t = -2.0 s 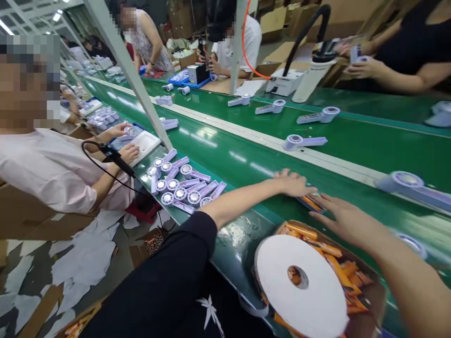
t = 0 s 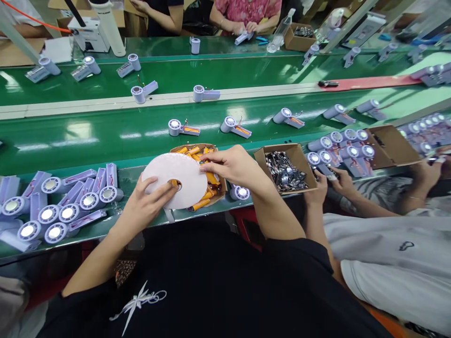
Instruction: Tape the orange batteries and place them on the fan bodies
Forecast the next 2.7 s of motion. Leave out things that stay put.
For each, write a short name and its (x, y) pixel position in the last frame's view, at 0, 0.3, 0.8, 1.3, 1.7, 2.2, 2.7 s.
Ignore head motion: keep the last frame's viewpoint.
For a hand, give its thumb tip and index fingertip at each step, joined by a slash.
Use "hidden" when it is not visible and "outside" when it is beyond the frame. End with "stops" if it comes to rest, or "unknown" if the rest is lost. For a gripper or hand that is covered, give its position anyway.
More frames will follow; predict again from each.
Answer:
white tape roll: (174, 181) (174, 179) (200, 177) (200, 177) (200, 177) (200, 177) (195, 178)
orange battery: (210, 173) (215, 163) (253, 153) (234, 154) (179, 125) (179, 132) (179, 137)
lavender fan body: (109, 186) (109, 186) (109, 186) (153, 150) (163, 139) (166, 139) (170, 134)
left hand: (158, 202)/(179, 191) (161, 200)/(179, 187) (170, 191)/(168, 173) (144, 164)/(150, 157) (162, 141)/(163, 141) (167, 133)/(169, 133) (187, 205)/(198, 184)
right hand: (199, 168)/(198, 166) (203, 175)/(205, 154) (256, 155)/(268, 141) (229, 160)/(241, 144) (174, 132)/(178, 121) (170, 147)/(170, 142) (235, 180)/(232, 181)

